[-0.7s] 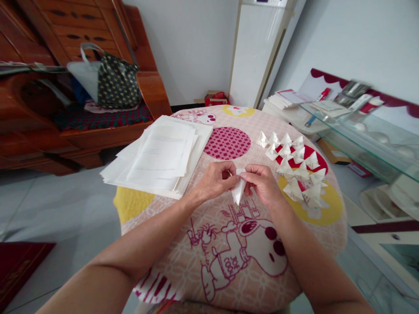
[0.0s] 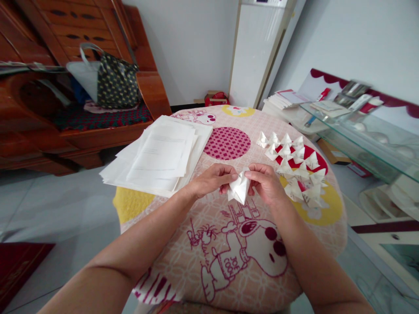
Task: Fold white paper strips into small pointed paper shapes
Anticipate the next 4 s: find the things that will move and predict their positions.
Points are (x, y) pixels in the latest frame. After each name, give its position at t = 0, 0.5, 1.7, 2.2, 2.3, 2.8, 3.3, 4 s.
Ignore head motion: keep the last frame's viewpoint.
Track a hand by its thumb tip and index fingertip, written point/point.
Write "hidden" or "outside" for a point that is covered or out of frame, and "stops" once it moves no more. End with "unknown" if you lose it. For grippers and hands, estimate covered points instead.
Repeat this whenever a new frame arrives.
small folded white paper: (239, 188) (241, 186) (243, 187) (242, 189) (241, 191) (241, 175) (236, 190) (233, 188)
left hand: (241, 178)/(233, 185) (242, 175)/(233, 182) (244, 178)/(235, 184) (246, 177)/(236, 185) (247, 178)/(236, 185) (240, 174)/(232, 180) (227, 190)/(228, 192) (226, 188)/(226, 188)
right hand: (243, 173)/(249, 180) (246, 174)/(247, 178) (244, 177)/(246, 179) (244, 172)/(249, 182) (243, 172)/(249, 183) (245, 172)/(245, 179) (244, 198)/(244, 197) (239, 189)/(240, 189)

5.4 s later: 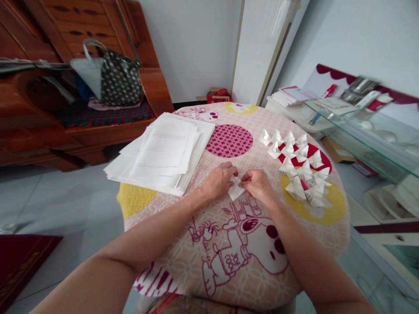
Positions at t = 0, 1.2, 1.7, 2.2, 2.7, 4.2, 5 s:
left hand: (231, 183)/(236, 180) (233, 194)/(237, 185) (233, 195)/(236, 184) (222, 177)/(223, 179) (226, 182)/(221, 186) (229, 190)/(236, 170) (232, 184)/(238, 176)
right hand: (239, 185)/(241, 184) (241, 195)/(244, 194) (243, 185)/(240, 185) (239, 184)/(235, 188) (239, 184)/(235, 188) (236, 191)/(237, 191) (246, 180)/(242, 178)

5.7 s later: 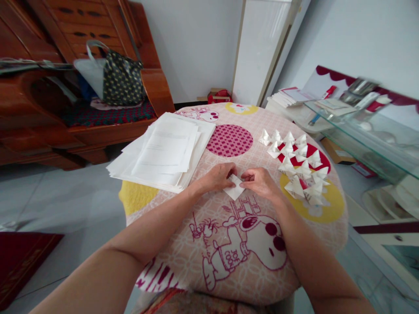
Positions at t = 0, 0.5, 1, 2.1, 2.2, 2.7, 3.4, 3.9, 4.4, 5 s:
small folded white paper: (235, 188) (238, 171) (240, 179) stops
left hand: (232, 184)/(235, 177) (231, 166)/(231, 160) (236, 182)/(233, 185) (229, 181)/(236, 182) (229, 181)/(236, 183) (230, 188)/(237, 184) (236, 182)/(236, 185) (237, 177)/(231, 182) (236, 177)/(233, 179) (237, 177)/(233, 179)
right hand: (240, 185)/(241, 182) (238, 177)/(240, 180) (241, 177)/(246, 182) (243, 175)/(238, 173) (247, 176)/(242, 178) (244, 190)/(240, 190) (245, 184)/(245, 188) (247, 181)/(249, 185) stops

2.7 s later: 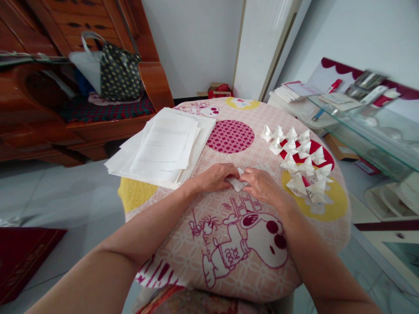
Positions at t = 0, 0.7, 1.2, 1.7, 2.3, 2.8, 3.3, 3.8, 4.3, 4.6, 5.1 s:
left hand: (230, 185)/(237, 181) (236, 179)/(236, 182) (237, 174)/(232, 179) (237, 174)/(233, 176) (237, 174)/(233, 176) (237, 173)/(234, 176) (231, 171)/(226, 178) (225, 173)/(225, 178) (225, 173)/(224, 175) (222, 174)/(222, 176) (221, 174)/(222, 177)
right hand: (245, 187)/(241, 187) (246, 181)/(246, 185) (247, 178)/(250, 182) (249, 179)/(251, 182) (250, 179)/(251, 182) (251, 177)/(250, 180) (242, 177)/(240, 178) (241, 178)/(240, 177) (236, 177)/(240, 177) (234, 176)/(239, 177) (230, 174)/(236, 175)

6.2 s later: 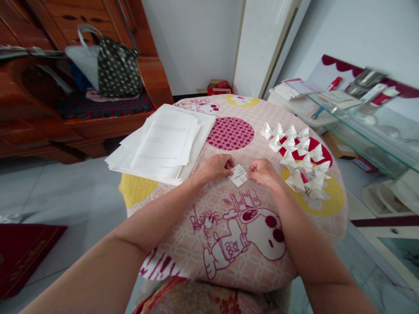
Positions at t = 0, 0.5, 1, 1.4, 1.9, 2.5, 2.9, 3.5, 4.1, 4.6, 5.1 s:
small folded white paper: (238, 175) (239, 175) (243, 164) (243, 166) (244, 165) (239, 171) (236, 177) (239, 181) (237, 179) stops
left hand: (228, 174)/(232, 168) (236, 170)/(234, 169) (239, 166)/(237, 165) (239, 168)/(236, 166) (240, 153)/(235, 165) (234, 166)/(233, 169) (230, 171)/(235, 167) (231, 181)/(233, 179) (231, 173)/(228, 177) (229, 173)/(226, 178) (229, 174)/(228, 173)
right hand: (248, 177)/(248, 176) (249, 175)/(252, 175) (244, 163)/(244, 168) (244, 165)/(243, 169) (245, 166)/(243, 167) (244, 169)/(241, 160) (245, 177)/(239, 178) (244, 178)/(242, 185) (241, 174)/(243, 179) stops

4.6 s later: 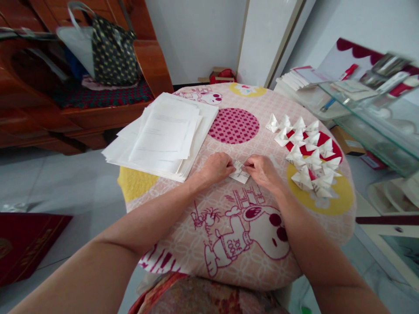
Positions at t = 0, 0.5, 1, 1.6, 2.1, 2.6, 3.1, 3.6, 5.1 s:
left hand: (231, 168)/(229, 173) (231, 168)/(231, 168) (234, 170)/(237, 175) (232, 172)/(240, 176) (234, 175)/(240, 176) (235, 176)/(240, 176) (232, 175)/(241, 177) (227, 168)/(240, 174) (221, 163)/(226, 170)
right hand: (244, 167)/(246, 174) (243, 167)/(244, 172) (248, 167)/(244, 169) (247, 171)/(245, 169) (254, 168)/(252, 168) (252, 169)/(251, 169) (252, 167)/(248, 166) (240, 172)/(240, 169) (229, 172)/(236, 170)

